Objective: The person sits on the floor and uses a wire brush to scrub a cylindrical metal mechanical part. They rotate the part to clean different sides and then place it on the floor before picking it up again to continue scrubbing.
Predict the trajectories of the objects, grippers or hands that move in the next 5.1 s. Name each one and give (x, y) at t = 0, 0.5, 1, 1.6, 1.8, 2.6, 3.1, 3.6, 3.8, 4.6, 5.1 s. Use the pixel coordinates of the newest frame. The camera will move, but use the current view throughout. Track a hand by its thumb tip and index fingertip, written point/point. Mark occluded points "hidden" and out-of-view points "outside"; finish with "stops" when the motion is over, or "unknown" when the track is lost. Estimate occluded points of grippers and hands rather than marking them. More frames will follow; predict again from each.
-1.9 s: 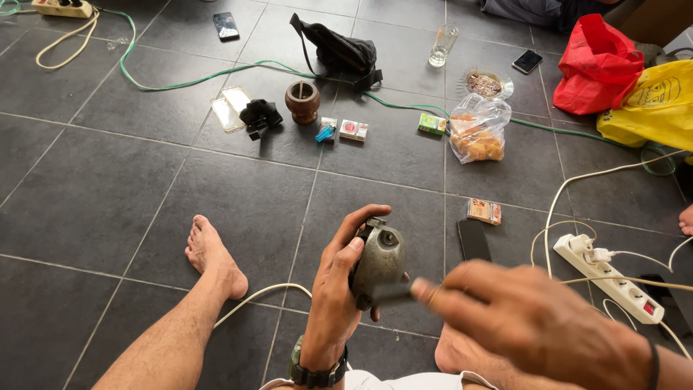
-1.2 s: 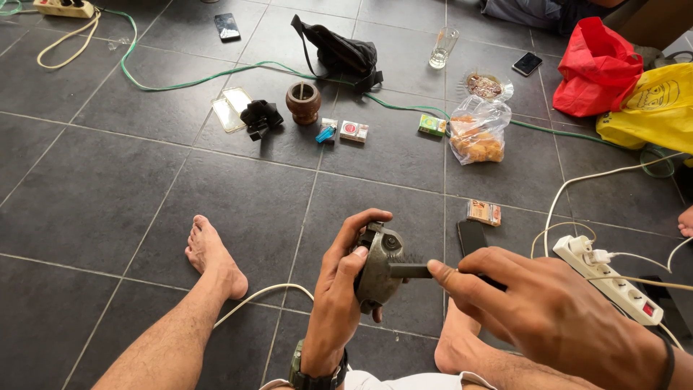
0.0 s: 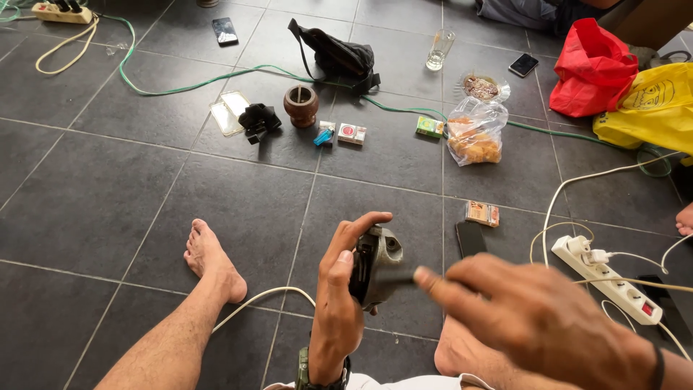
black wire brush: (420, 277) (419, 288) (415, 288) (429, 263) (424, 273) (415, 283) (405, 292) (408, 304) stops
left hand: (345, 252)/(390, 217) (335, 256)/(390, 223) (350, 250)/(376, 220) (352, 248)/(377, 222) (354, 243)/(378, 222) (352, 234)/(375, 214) (347, 230)/(369, 217) (354, 238)/(379, 223) stops
right hand: (450, 337)/(423, 273) (462, 317)/(422, 289) (455, 310)/(417, 286) (458, 290)/(429, 262) (458, 295)/(424, 271) (459, 305)/(419, 282) (445, 318)/(410, 288) (440, 344)/(411, 302) (437, 345)/(412, 304) (450, 332)/(419, 302) (439, 348)/(414, 304)

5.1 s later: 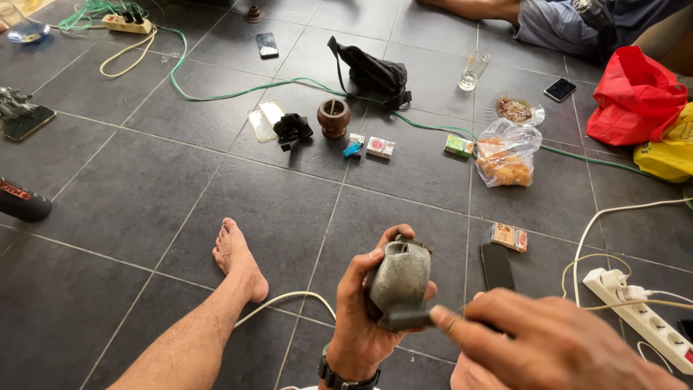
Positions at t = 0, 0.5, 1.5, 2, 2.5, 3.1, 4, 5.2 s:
black wire brush: (433, 316) (442, 295) (459, 271) (451, 288) (436, 311) (459, 277) (444, 306) (434, 309)
right hand: (461, 363)/(438, 316) (487, 335)/(444, 297) (500, 306)/(464, 269) (493, 324)/(455, 289) (463, 369)/(439, 311) (503, 312)/(464, 277) (476, 359)/(447, 305) (463, 362)/(437, 309)

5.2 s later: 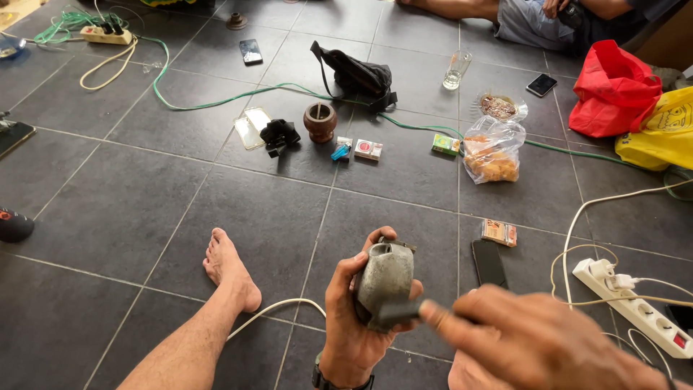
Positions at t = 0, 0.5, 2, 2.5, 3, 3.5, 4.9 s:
rounded grey metal housing: (386, 284) (386, 285) (397, 292) (403, 293) stops
black wire brush: (424, 310) (418, 332) (450, 267) (449, 278) (444, 296) (444, 299) (452, 286)
left hand: (368, 254)/(391, 236) (367, 256)/(390, 240) (381, 258)/(404, 241) (387, 262)/(411, 245) (384, 261)/(408, 244) (386, 265)/(411, 249) (392, 265)/(415, 249)
right hand: (455, 362)/(427, 310) (454, 361)/(422, 328) (484, 293)/(456, 264) (500, 312)/(457, 278) (477, 324)/(446, 296) (471, 322)/(448, 299) (470, 317)/(457, 293)

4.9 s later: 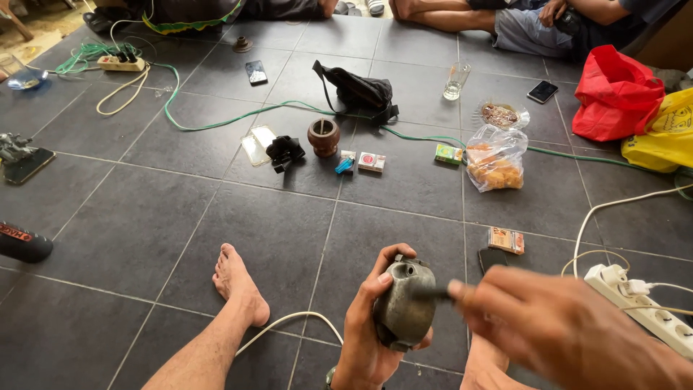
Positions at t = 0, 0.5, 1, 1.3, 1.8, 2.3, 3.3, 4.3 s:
rounded grey metal housing: (405, 303) (406, 302) (406, 305) (410, 304) (408, 299) (397, 299) (406, 295) (389, 302)
black wire brush: (450, 292) (445, 304) (435, 325) (444, 298) (438, 332) (420, 324) (438, 319) (452, 315)
left hand: (390, 273)/(414, 257) (390, 272)/(413, 257) (389, 275)/(413, 257) (392, 273)/(416, 256) (391, 269)/(414, 254) (374, 271)/(403, 254) (385, 266)/(405, 248) (370, 277)/(390, 260)
right hand: (469, 323)/(455, 300) (469, 332)/(451, 310) (461, 358)/(441, 321) (483, 326)/(445, 307) (455, 369)/(451, 336) (454, 344)/(446, 340) (467, 371)/(443, 323) (518, 335)/(473, 292)

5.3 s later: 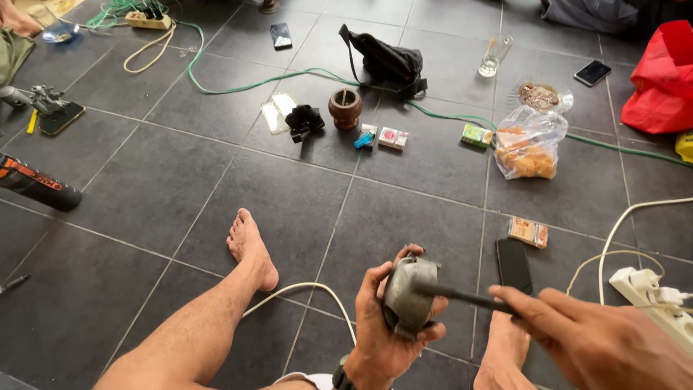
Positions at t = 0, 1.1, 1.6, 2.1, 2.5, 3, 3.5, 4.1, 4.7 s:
rounded grey metal housing: (410, 295) (400, 301) (401, 302) (400, 302) (390, 297) (391, 298) (401, 290) (446, 309) (427, 294)
black wire brush: (463, 297) (453, 318) (454, 323) (450, 317) (443, 307) (448, 312) (453, 275) (450, 240) (425, 205)
left hand: (394, 264)/(419, 255) (383, 272)/(407, 255) (385, 272)/(410, 259) (383, 272)/(409, 256) (374, 268)/(396, 252) (375, 270)/(396, 255) (379, 285)/(387, 237) (473, 322)/(436, 284) (369, 270)/(395, 246)
right hand: (543, 321)/(495, 288) (526, 349)/(479, 310) (519, 361)/(480, 315) (521, 347)/(478, 316) (512, 348)/(466, 299) (513, 325)/(464, 304) (480, 302)/(461, 305) (461, 268)/(451, 265) (434, 229)/(424, 249)

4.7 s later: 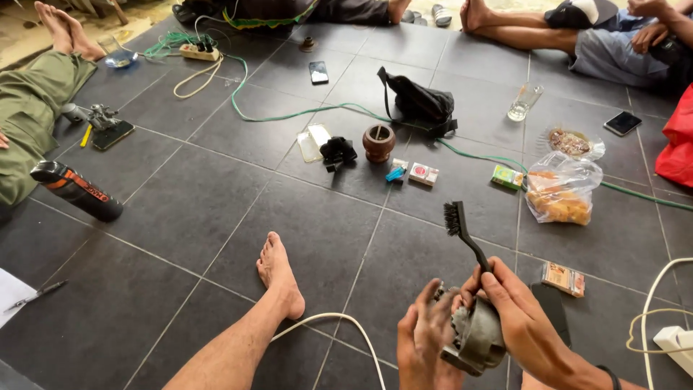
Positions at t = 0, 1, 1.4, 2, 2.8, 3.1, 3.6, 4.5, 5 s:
rounded grey metal housing: (473, 336) (373, 285) (374, 284) (452, 279) (447, 342) (437, 352) (448, 357) (413, 329) (418, 338)
black wire brush: (473, 245) (430, 279) (455, 231) (546, 129) (498, 375) outside outside (455, 367) outside
small irregular grey metal part: hidden (432, 304) (442, 252) stops
left hand: (411, 306)/(437, 283) (353, 281)/(362, 251) (354, 278)/(368, 250) (420, 266)/(445, 238) (424, 306)/(454, 309) (415, 315)/(448, 318) (426, 325)/(455, 322) (396, 302)/(420, 302) (399, 312)/(423, 311)
right hand: (482, 269)/(471, 289) (426, 325)/(444, 295) (446, 242)/(460, 247) (541, 176)/(523, 167) outside/(520, 389) outside outside outside/(477, 376) outside

